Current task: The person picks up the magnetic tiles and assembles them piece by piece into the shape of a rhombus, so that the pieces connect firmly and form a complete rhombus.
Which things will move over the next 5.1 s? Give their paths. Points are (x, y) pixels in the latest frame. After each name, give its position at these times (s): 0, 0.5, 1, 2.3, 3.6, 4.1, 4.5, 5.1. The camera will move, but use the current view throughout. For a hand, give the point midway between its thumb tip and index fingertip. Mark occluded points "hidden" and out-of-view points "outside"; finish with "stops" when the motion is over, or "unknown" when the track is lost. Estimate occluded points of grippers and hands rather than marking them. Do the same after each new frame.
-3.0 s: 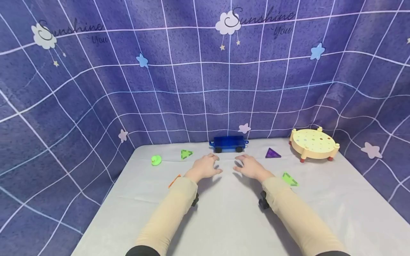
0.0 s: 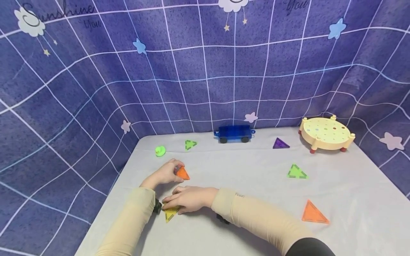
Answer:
orange triangular magnetic tile: (183, 174) (184, 174) (188, 175) (211, 172) (225, 167) (227, 166) (229, 165) (231, 163)
yellow triangular magnetic tile: (170, 212) (187, 206) (213, 192) (229, 180) (229, 177) (231, 176) (231, 174) (233, 173)
left hand: (180, 174) (180, 173) (184, 174) (207, 170) (221, 169) (222, 168) (214, 165) (186, 144)
right hand: (166, 211) (183, 205) (209, 191) (224, 179) (227, 174) (227, 173) (229, 173) (231, 172)

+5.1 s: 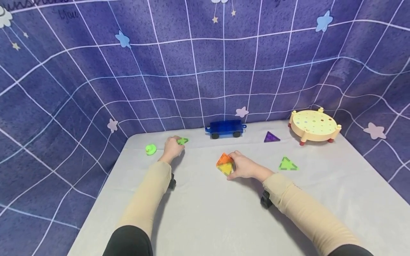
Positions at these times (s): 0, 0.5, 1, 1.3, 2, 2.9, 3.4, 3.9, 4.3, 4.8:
green triangular magnetic tile: (183, 141) (184, 141) (183, 145) (184, 151) (201, 167) (218, 172) (220, 171) (223, 170) stops
left hand: (177, 142) (179, 141) (177, 147) (178, 152) (194, 166) (210, 170) (212, 164) (216, 160) (220, 160) (222, 163)

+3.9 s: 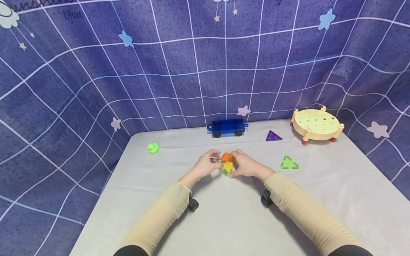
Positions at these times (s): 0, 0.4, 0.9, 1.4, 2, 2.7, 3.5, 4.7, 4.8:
orange triangular magnetic tile: (227, 157) (227, 157) (228, 159) (218, 163) (189, 163) stops
yellow triangular magnetic tile: (229, 166) (229, 167) (230, 167) (219, 170) (192, 170) stops
green triangular magnetic tile: (224, 169) (225, 168) (225, 165) (214, 168) (186, 169) (184, 170) stops
green triangular magnetic tile: (289, 164) (289, 164) (289, 164) (289, 164) (289, 164) (289, 164) hidden (237, 170) (237, 170)
left hand: (217, 159) (221, 159) (224, 162) (213, 165) (184, 166) (181, 169) (199, 187) (227, 169) (230, 169)
right hand: (225, 167) (225, 168) (225, 168) (230, 166) (239, 165) (256, 161) (273, 163) (235, 167) (236, 167)

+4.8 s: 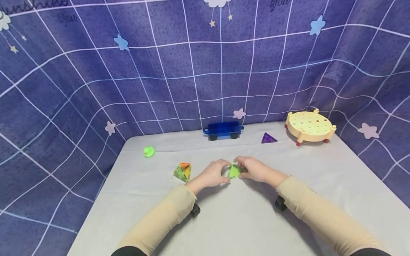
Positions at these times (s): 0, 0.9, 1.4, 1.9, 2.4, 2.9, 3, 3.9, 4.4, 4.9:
orange triangular magnetic tile: (300, 206) (300, 206) (297, 195) (279, 185) (250, 171) (234, 165) (232, 165) (230, 165) stops
left hand: (226, 172) (230, 174) (230, 176) (229, 178) (225, 180) (225, 176) (225, 176) (224, 176) (223, 173) (223, 171)
right hand: (233, 169) (286, 195) (290, 196) (274, 186) (246, 172) (231, 164) (229, 164) (226, 165) (231, 165) (249, 148)

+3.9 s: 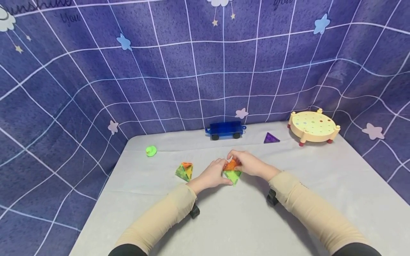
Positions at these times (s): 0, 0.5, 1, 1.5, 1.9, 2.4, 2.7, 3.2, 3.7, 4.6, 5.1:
purple triangular magnetic tile: (271, 139) (271, 139) (271, 139) (267, 140) (262, 145) (259, 151) (256, 157) (250, 167) (247, 168) (246, 164) (243, 166)
right hand: (228, 165) (233, 165) (251, 148) (261, 140) (256, 146) (252, 152) (249, 157) (242, 165) (241, 166) (236, 163) (233, 164)

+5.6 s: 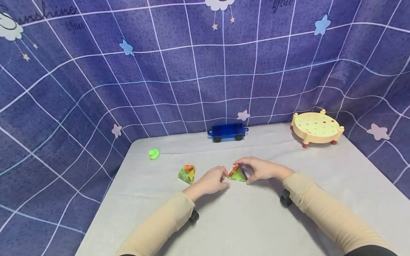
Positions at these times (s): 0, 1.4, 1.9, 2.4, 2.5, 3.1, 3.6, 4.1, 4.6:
orange triangular magnetic tile: (189, 168) (189, 168) (195, 169) (210, 169) (213, 170) (223, 167) stops
yellow triangular magnetic tile: (192, 174) (191, 174) (199, 174) (215, 173) (219, 174) (229, 172) stops
green triangular magnetic tile: (184, 175) (184, 176) (194, 176) (212, 178) (216, 178) (227, 175) stops
green triangular magnetic tile: (238, 176) (248, 171) (248, 171) (245, 169) (245, 169) (240, 169) (237, 169) stops
orange triangular magnetic tile: (233, 170) (245, 164) (246, 164) (244, 163) (243, 163) (240, 162) stops
purple triangular magnetic tile: (245, 171) (255, 167) (255, 168) (252, 167) (252, 167) (248, 167) (245, 168) (242, 168) (238, 169)
left hand: (224, 181) (180, 174) (192, 175) (206, 175) (209, 175) (220, 172) stops
right hand: (236, 173) (248, 171) (247, 172) (244, 171) (244, 171) (240, 169) (237, 169) (236, 169) (235, 167)

